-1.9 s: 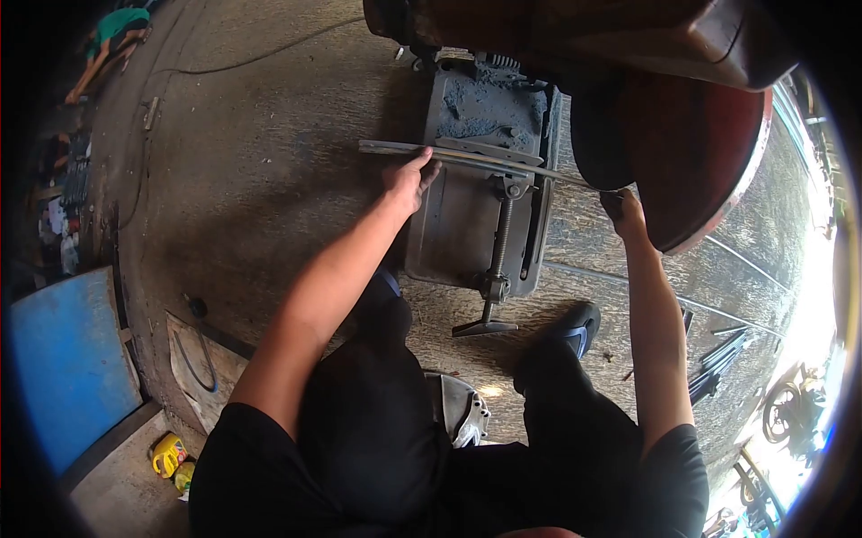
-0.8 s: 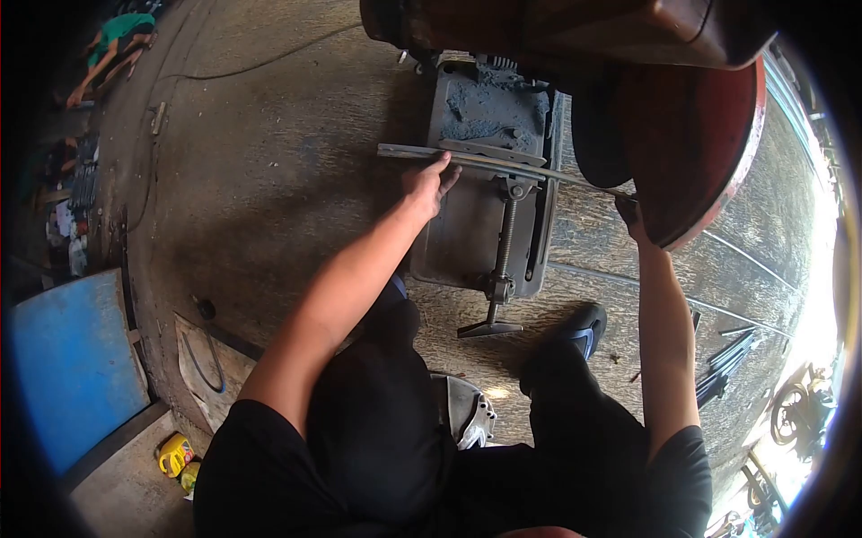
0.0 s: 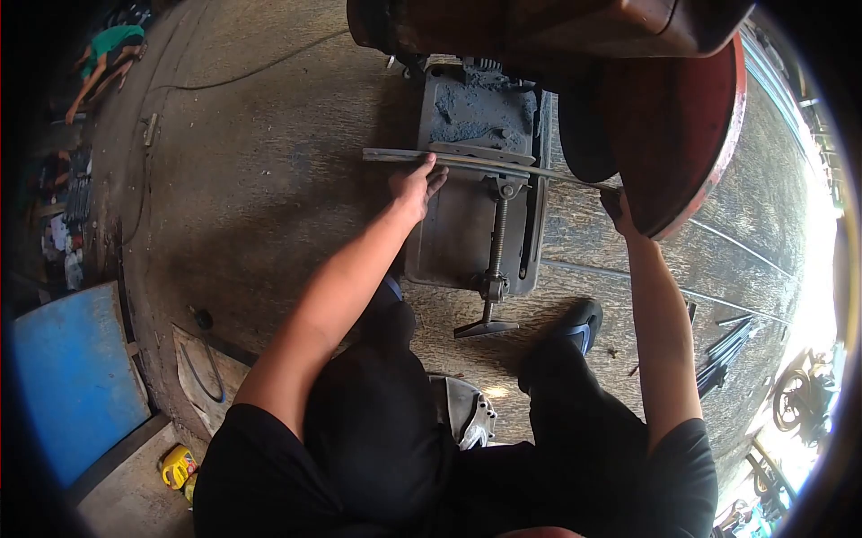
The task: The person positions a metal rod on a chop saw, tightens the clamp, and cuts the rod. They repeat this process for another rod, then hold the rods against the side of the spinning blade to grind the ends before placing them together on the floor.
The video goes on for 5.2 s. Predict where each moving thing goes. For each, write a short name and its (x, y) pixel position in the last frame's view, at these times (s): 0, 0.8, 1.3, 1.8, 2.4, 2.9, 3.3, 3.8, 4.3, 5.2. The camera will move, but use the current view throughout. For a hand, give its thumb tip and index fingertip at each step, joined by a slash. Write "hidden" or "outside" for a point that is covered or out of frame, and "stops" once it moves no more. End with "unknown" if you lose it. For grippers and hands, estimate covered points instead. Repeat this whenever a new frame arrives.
long metal rod: (572, 179) (567, 177) (567, 178) (569, 178) (570, 180) (584, 184) (547, 174) (705, 244) (670, 217) (627, 204)
red chop saw head with blade guard: (620, 74) (620, 74) (620, 74) (620, 74) (620, 74) (620, 74) (610, 102) (553, 179) (542, 196) (603, 205)
left hand: (435, 157)/(432, 159) (435, 156)/(432, 157) (437, 156)/(433, 157) (439, 158)/(436, 158) (440, 158)/(437, 158) (440, 158)/(436, 157) (441, 157)/(436, 157) (439, 159)/(430, 152) (447, 179)/(438, 162) (470, 268)/(473, 238)
right hand: (620, 190)/(610, 187) (611, 190)/(602, 187) (607, 180)/(599, 180) (610, 181)/(598, 176) (605, 188)/(596, 184) (729, 73)/(728, 50) (674, 35)/outside (595, 253)/(640, 212) (569, 279)/(608, 239) (553, 302)/(601, 261)

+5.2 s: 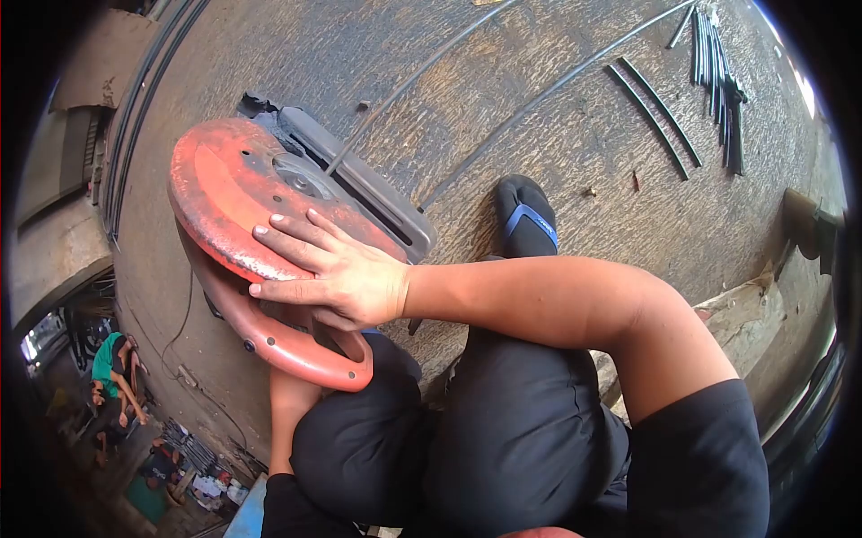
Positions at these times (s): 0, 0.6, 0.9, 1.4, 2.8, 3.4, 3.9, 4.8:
long metal rod: (391, 101) (429, 48) (348, 144) (323, 167) (323, 165) (323, 167) (324, 167) (329, 163)
short metal rod: hidden (295, 218) (291, 235) stops
red chop saw head with blade guard: (269, 215) (187, 298) (147, 247) (143, 293) stops
left hand: (325, 308)/(311, 287) (301, 288)/(288, 278) (281, 242)/(282, 241) (278, 243)/(283, 242) (282, 249)/(285, 244) (279, 251)/(280, 249) (277, 255)/(280, 251) (277, 262)/(279, 256)
right hand: (318, 314)/(255, 293) (141, 275)/(101, 247) (81, 187)/(74, 163) (331, 163)/(313, 152) (326, 189)/(313, 181) (328, 186)/(317, 182) (326, 189)/(319, 186) (321, 181)/(320, 176)

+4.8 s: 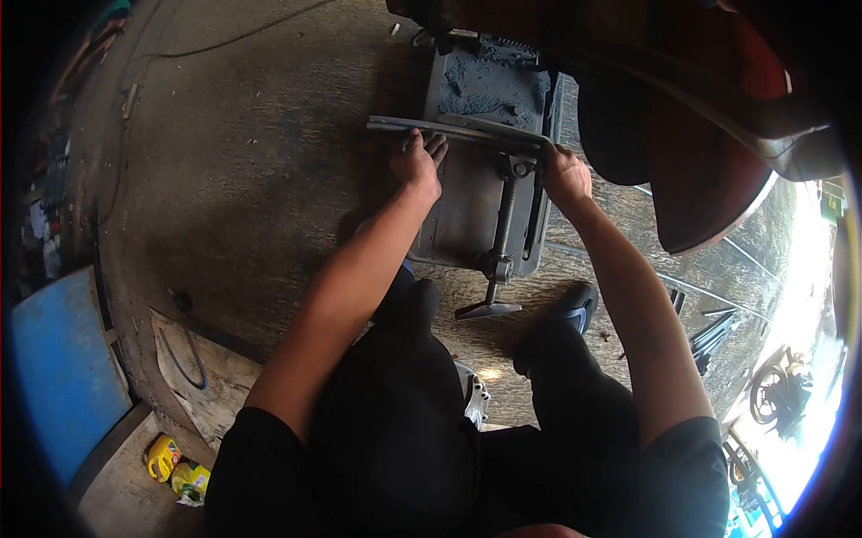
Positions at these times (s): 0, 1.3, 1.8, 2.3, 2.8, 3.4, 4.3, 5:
short metal rod: (455, 136) (460, 137) (460, 137) (460, 137) (458, 137) (458, 136) (413, 146) (243, 306)
left hand: (416, 131)/(418, 130) (414, 131)/(416, 129) (415, 131)/(416, 128) (415, 131)/(416, 128) (415, 131)/(416, 128) (416, 129)/(417, 130) (367, 145)/(373, 145) (223, 335)/(226, 335)
right hand: (548, 155)/(545, 149) (551, 166)/(552, 156) (549, 162)/(547, 151) (549, 163)/(549, 153) (548, 163)/(548, 153) (548, 163)/(547, 152) (540, 229)/(537, 223) (265, 304)/(263, 299)

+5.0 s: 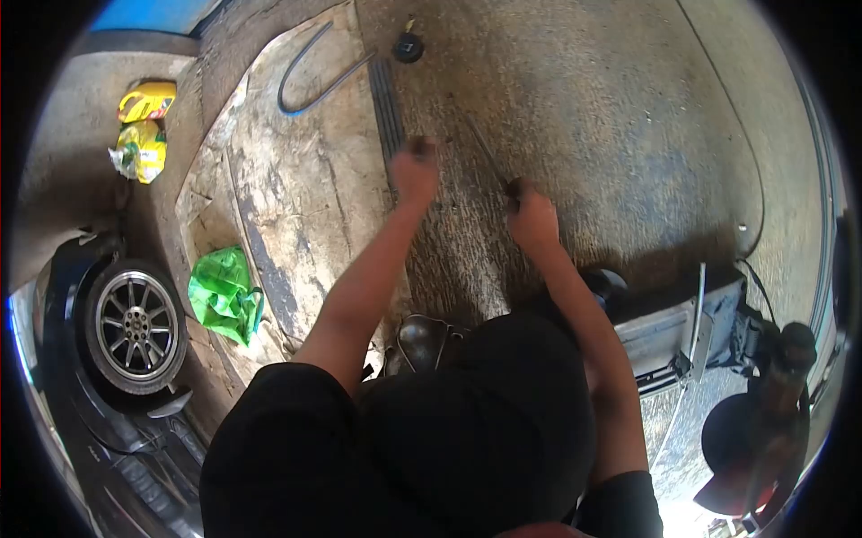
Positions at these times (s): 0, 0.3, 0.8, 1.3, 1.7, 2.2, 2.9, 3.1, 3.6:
short metal rod: (493, 164) (488, 177) (505, 183) hidden hidden hidden hidden hidden hidden
short metal rod: (381, 121) (379, 128) (380, 130) (557, 162) (716, 339) (705, 335) stops
left hand: (434, 143)/(428, 143) (383, 137)/(374, 138) (382, 146)/(378, 148) (567, 177)/(561, 167) (703, 329)/(704, 324) (704, 316)/(701, 316) (702, 305)/(698, 298) stops
right hand: (517, 201)/(516, 193) (502, 201)/(503, 191) (518, 215)/(519, 204) (632, 279)/(636, 271) (708, 358)/(704, 344) (673, 412)/(666, 409) (681, 402)/(677, 397) stops

